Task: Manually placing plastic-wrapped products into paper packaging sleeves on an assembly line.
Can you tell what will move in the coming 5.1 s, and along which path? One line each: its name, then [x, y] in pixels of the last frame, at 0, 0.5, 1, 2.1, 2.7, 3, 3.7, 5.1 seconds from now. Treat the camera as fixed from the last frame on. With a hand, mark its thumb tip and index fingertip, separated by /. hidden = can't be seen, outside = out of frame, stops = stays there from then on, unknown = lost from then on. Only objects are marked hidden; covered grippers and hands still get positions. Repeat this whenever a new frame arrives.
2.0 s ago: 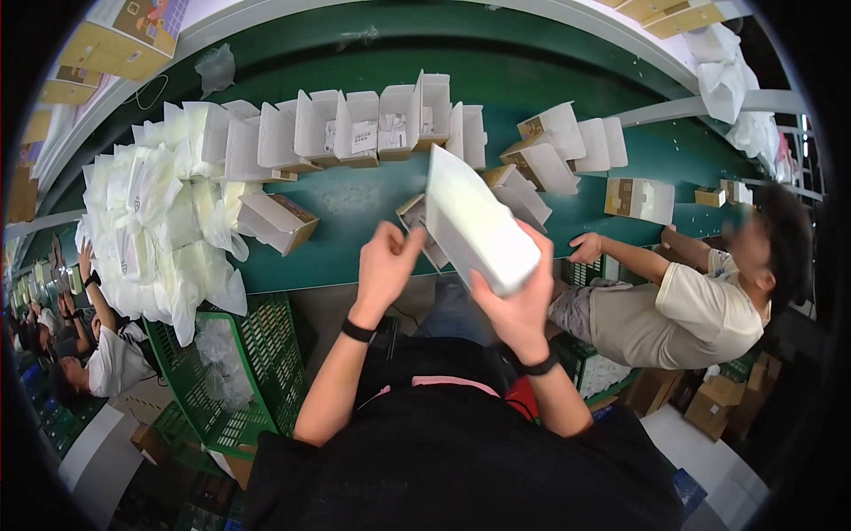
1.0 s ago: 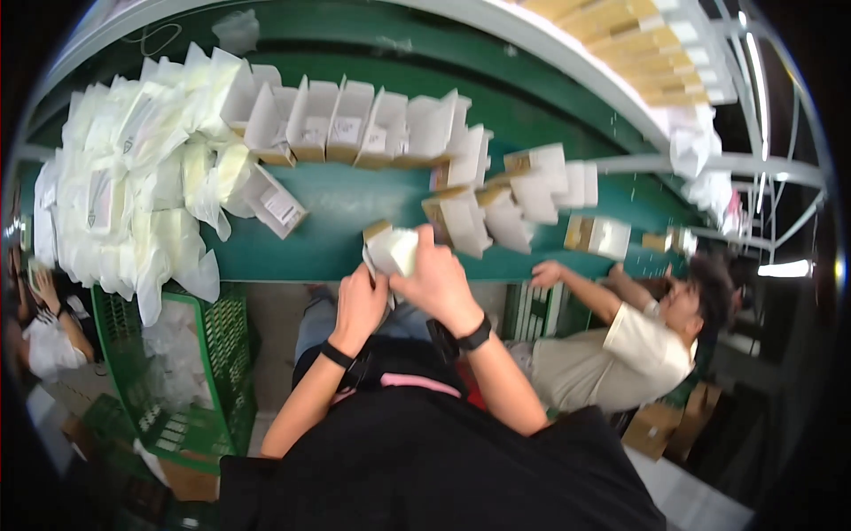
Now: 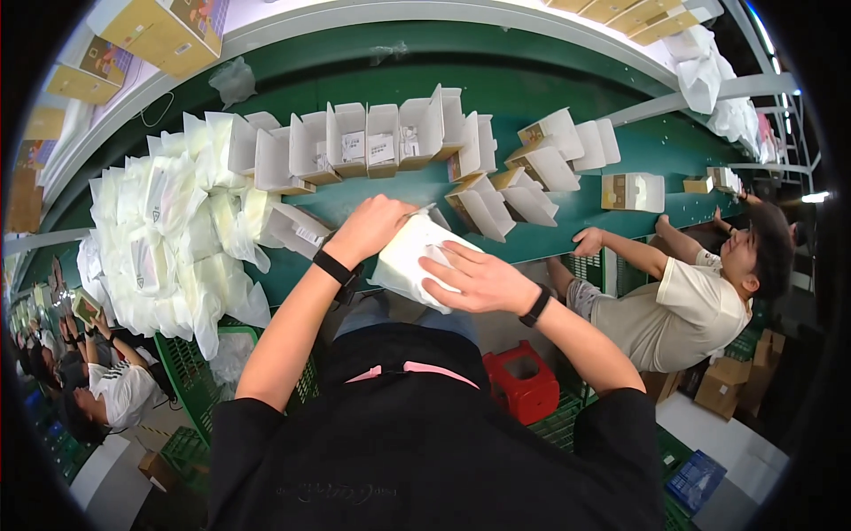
plastic-wrapped pale product: [419, 260] [435, 280] [463, 295] [404, 264] [398, 259] [402, 260] [410, 262] [421, 218]
open tan paper box: [428, 219] [430, 235] [414, 259] [388, 255] [382, 250] [392, 249] [391, 245] [431, 212]
left hand: [404, 217]/[412, 207] [406, 232]/[410, 222] [390, 269]/[379, 256] [424, 268]/[417, 265] [380, 256]/[374, 245] [379, 250]/[372, 252] [385, 247]/[383, 252] [411, 246]/[408, 226]
right hand: [451, 282]/[434, 271] [473, 305]/[449, 276] [491, 323]/[481, 286] [442, 273]/[415, 246] [432, 275]/[416, 246] [431, 274]/[418, 248] [442, 286]/[441, 257] [423, 244]/[421, 216]

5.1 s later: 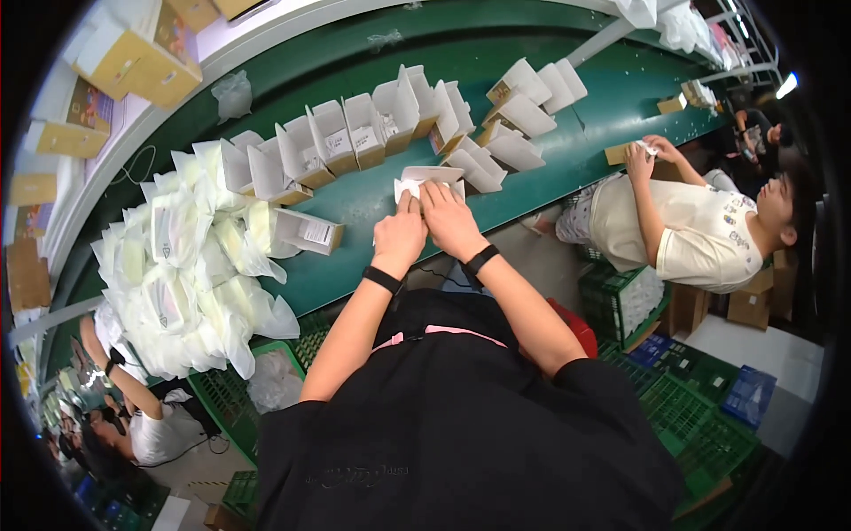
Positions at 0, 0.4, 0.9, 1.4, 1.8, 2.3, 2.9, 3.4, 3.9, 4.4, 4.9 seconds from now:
plastic-wrapped pale product: [423, 194] [437, 209] [603, 195] [590, 156] hidden hidden hidden hidden hidden hidden hidden
open tan paper box: [431, 186] [429, 214] [588, 187] [580, 157] [620, 142] stops
plastic-wrapped pale product: hidden hidden hidden hidden [246, 309] [246, 309] [383, 261] [456, 251] [515, 275] [520, 241] [532, 260]
left hand: [421, 223]/[412, 205] [405, 205]/[404, 201] [601, 207]/[596, 196] [548, 148]/[548, 140] [245, 320]/[225, 342] [241, 332]/[244, 347] [364, 240]/[317, 218] [440, 199]/[444, 205] [535, 254]/[517, 221] [537, 264]/[536, 265] [517, 236]/[515, 223]
right hand: [431, 218]/[422, 193] [448, 245]/[447, 221] [604, 195]/[600, 179] [600, 148]/[597, 145] [629, 156]/[625, 147] [320, 305]/[298, 271] [409, 241]/[402, 206] [501, 174]/[491, 179] [552, 192]/[516, 206] [562, 207]/[531, 197] [565, 225]/[544, 218]

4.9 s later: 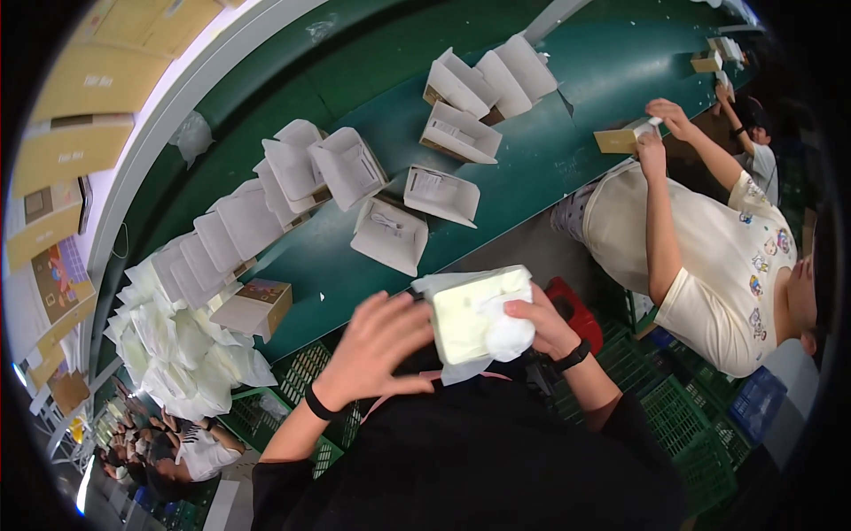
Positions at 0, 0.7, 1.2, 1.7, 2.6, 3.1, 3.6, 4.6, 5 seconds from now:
plastic-wrapped pale product: [480, 317] [491, 299] [393, 266] [393, 238] [378, 246] [378, 242] [398, 224] [527, 230] [561, 146]
open tan paper box: [390, 235] [371, 271] [367, 278] [383, 239] [377, 259] [373, 255] [398, 221] [508, 227] [545, 147]
left hand: [419, 349]/[417, 332] [362, 291]/[354, 310] [368, 283]/[372, 300] [386, 277]/[389, 295] [368, 288]/[380, 306] [371, 292]/[379, 310] [382, 275]/[388, 290] [540, 262]/[521, 279] [441, 198]/[441, 236]
right hand: [502, 309]/[487, 282] [515, 292]/[505, 258] [399, 303]/[412, 255] [382, 266]/[390, 223] [379, 293]/[379, 291] [387, 272]/[384, 250] [394, 263]/[394, 254] [530, 263]/[559, 221] [549, 169]/[577, 138]

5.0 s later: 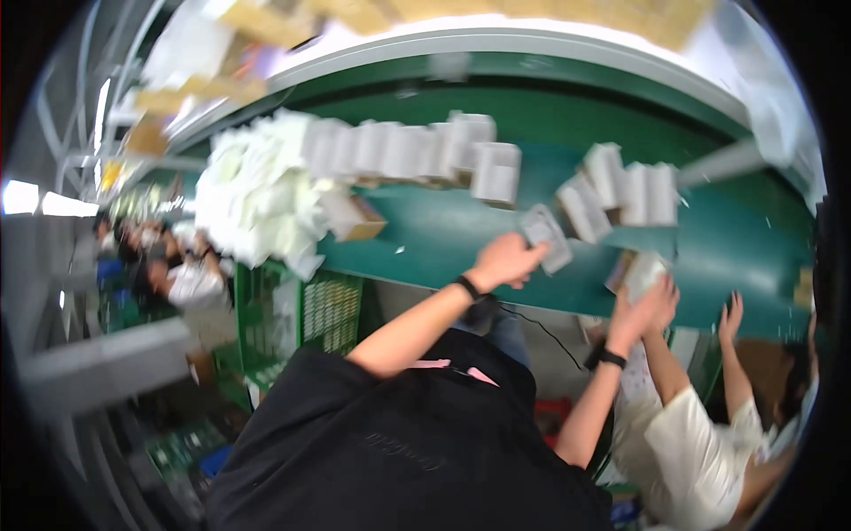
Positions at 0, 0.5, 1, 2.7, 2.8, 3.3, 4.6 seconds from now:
open tan paper box: [636, 275] [689, 275] stops
open tan paper box: [545, 239] [362, 308] [317, 330] [429, 232] [426, 234] [411, 235] [422, 225]
plastic-wrapped pale product: hidden [263, 253] [273, 254] [437, 392] [429, 389] [341, 334] [358, 249]
left hand: [537, 245]/[517, 272] [365, 325]/[358, 338] [319, 341]/[321, 349] [425, 219]/[412, 222] [425, 219]/[411, 223] [358, 306]/[413, 287] [408, 238]/[420, 225]
right hand: [625, 284]/[660, 273] [370, 261]/[367, 250] [312, 257]/[315, 253] [476, 364]/[468, 359] [470, 362]/[461, 357] [421, 328]/[415, 314] [433, 272]/[408, 265]

